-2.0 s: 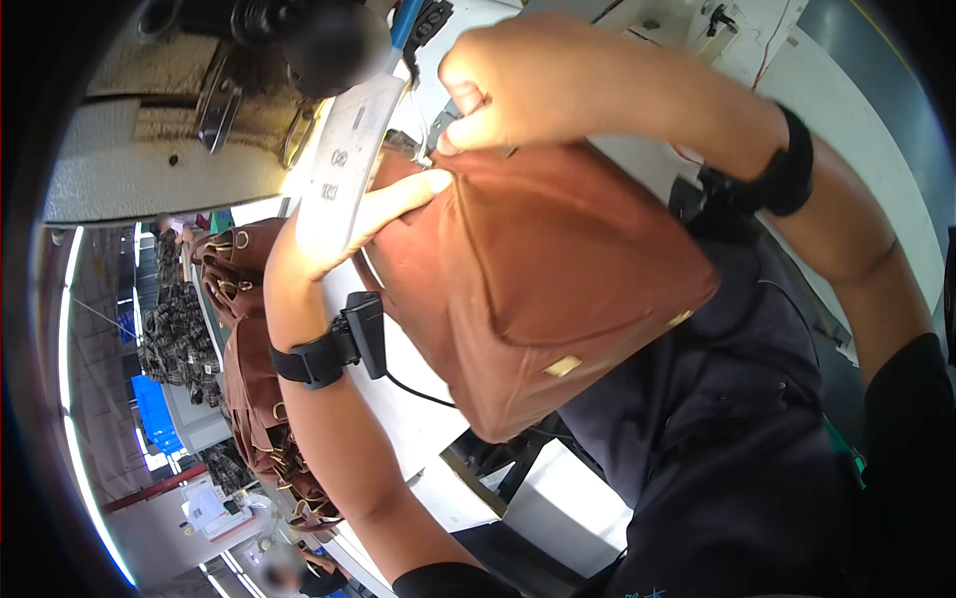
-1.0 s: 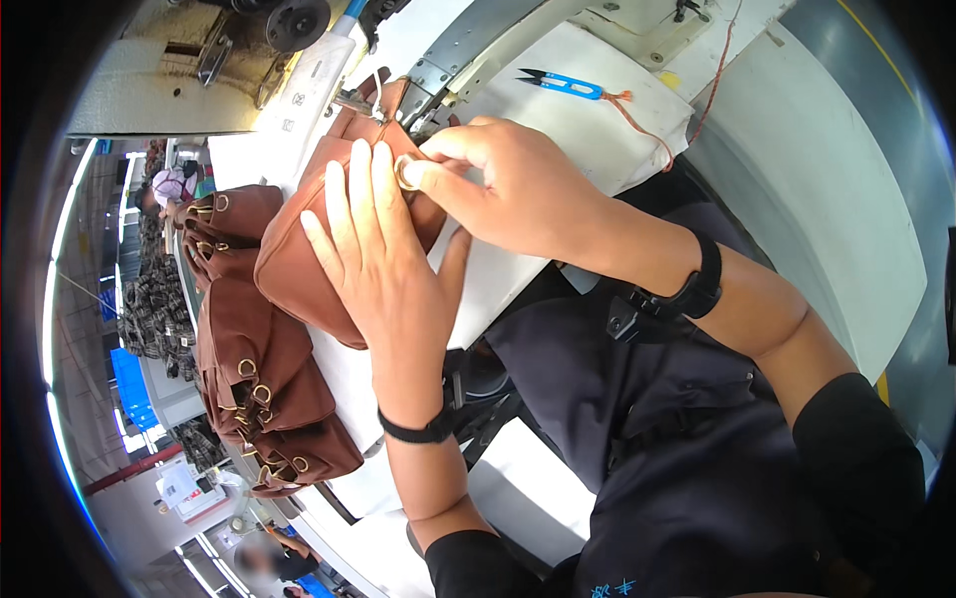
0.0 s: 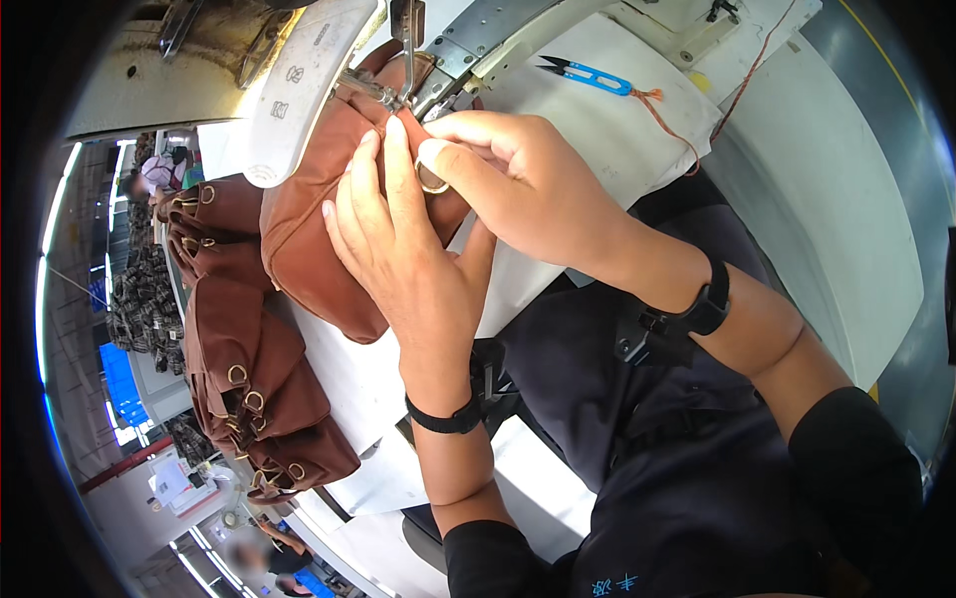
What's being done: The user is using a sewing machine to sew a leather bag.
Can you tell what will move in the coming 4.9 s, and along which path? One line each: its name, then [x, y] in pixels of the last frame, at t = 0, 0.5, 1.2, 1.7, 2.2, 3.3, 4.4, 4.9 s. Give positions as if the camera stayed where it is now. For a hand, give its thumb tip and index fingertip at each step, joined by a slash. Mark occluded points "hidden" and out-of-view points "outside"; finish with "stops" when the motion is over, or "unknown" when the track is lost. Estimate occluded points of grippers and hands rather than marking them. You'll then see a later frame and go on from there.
brown leather bag: [347, 209] [346, 213] [348, 187] [353, 193] [347, 190] [333, 175] [342, 178] [348, 159]
left hand: [472, 199]/[397, 126] [488, 202]/[401, 121] [457, 178]/[396, 132] [421, 164]/[396, 159] [416, 158]/[410, 162] [382, 123]/[377, 133] [428, 210]/[418, 146] [424, 194]/[405, 125]
right hand: [435, 149]/[444, 182] [448, 140]/[461, 176] [484, 143]/[477, 166] [466, 185]/[454, 194] [457, 169]/[447, 183] [425, 128]/[442, 153] [453, 147]/[463, 179] [440, 116]/[450, 152]

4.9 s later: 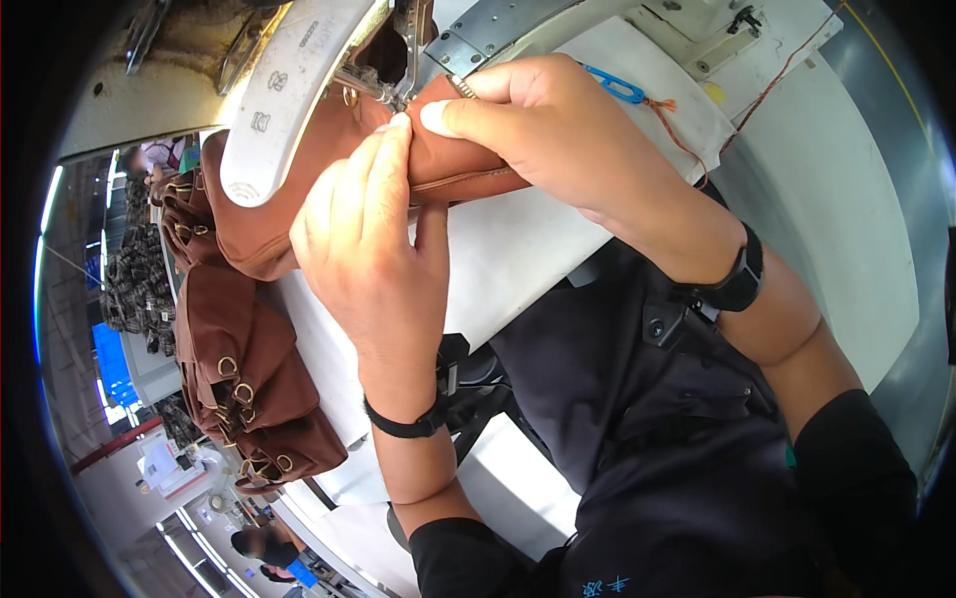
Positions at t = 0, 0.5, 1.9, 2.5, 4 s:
brown leather bag: [344, 157] [341, 157] [330, 167] [304, 200] [328, 178]
left hand: [422, 195]/[405, 123] [409, 179]/[410, 117] [413, 199]/[412, 122] [411, 203]/[411, 124] [414, 195]/[410, 125]
right hand: [444, 116]/[452, 153] [447, 108]/[464, 135] [471, 113]/[438, 99] [465, 118]/[446, 107] [453, 107]/[442, 102]

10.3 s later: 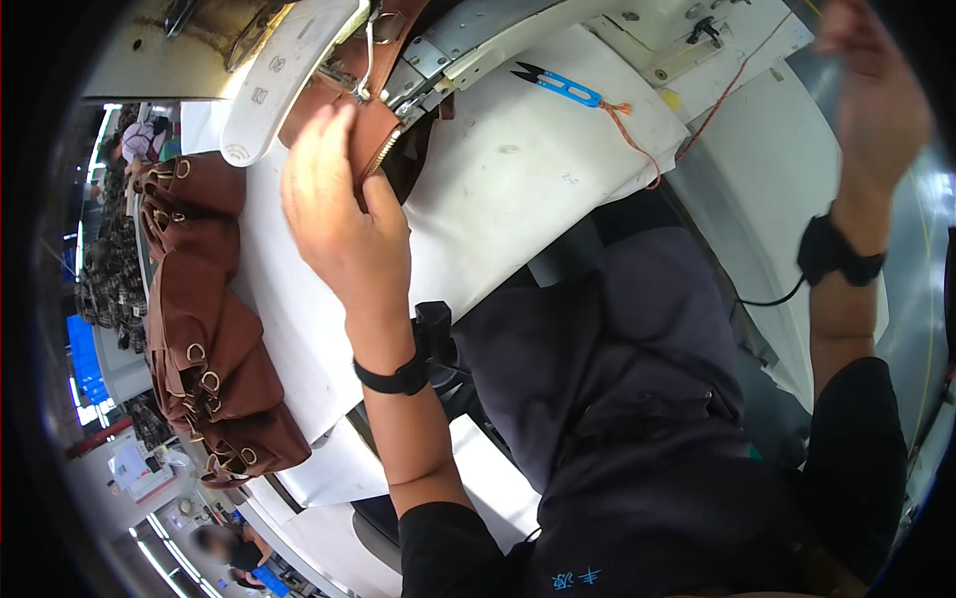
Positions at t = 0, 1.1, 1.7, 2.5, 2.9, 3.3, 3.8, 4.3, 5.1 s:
brown leather bag: [356, 112] [349, 106] [354, 102] [349, 99] [350, 94] [345, 106] stops
left hand: [367, 170]/[343, 107] [342, 158]/[350, 118] [384, 156]/[382, 129] [381, 163]/[382, 119] [382, 150]/[380, 120] [389, 164]/[380, 133] [387, 154]/[373, 120] [379, 154]/[367, 130] [376, 150]/[379, 131]

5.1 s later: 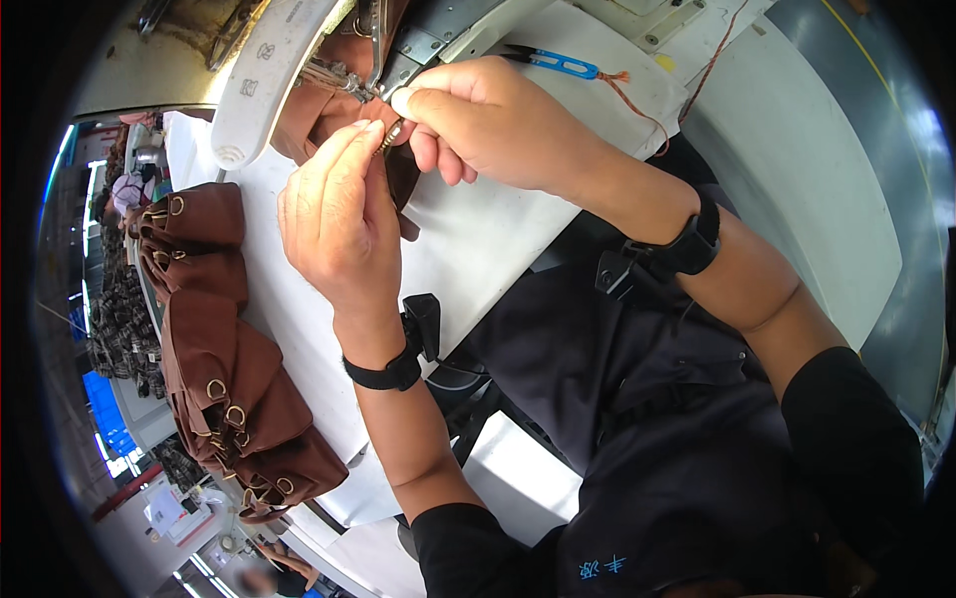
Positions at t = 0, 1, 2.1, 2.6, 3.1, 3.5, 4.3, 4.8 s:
left hand: [376, 150]/[377, 129] [385, 147]/[385, 127] [384, 153]/[387, 136] [387, 157]/[388, 138] [384, 153]/[379, 131] [377, 143]/[373, 119] [360, 144]/[366, 116] [353, 142]/[360, 117]
right hand: [407, 101]/[410, 149] [394, 117]/[412, 143] [422, 106]/[427, 159] [399, 128]/[397, 145] [395, 116]/[388, 135] [388, 104]/[394, 139] [390, 102]/[416, 145] [406, 118]/[415, 112]

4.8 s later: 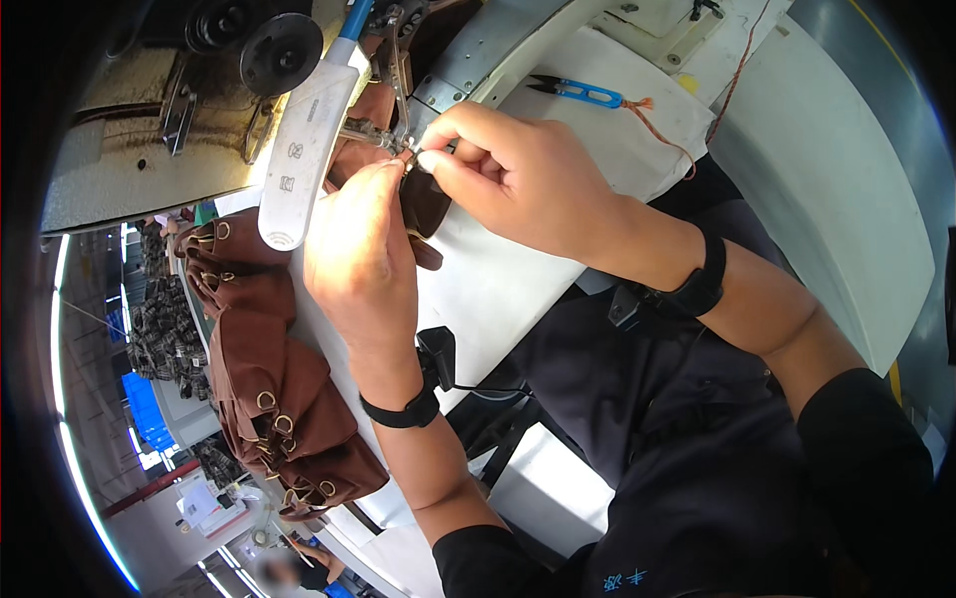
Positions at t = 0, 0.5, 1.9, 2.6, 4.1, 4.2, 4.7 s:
right hand: [438, 165]/[445, 157] [478, 179]/[476, 162] [503, 217]/[502, 210] [492, 202]/[497, 200] [486, 177]/[522, 198] [492, 185]/[529, 201] [495, 192]/[529, 207]

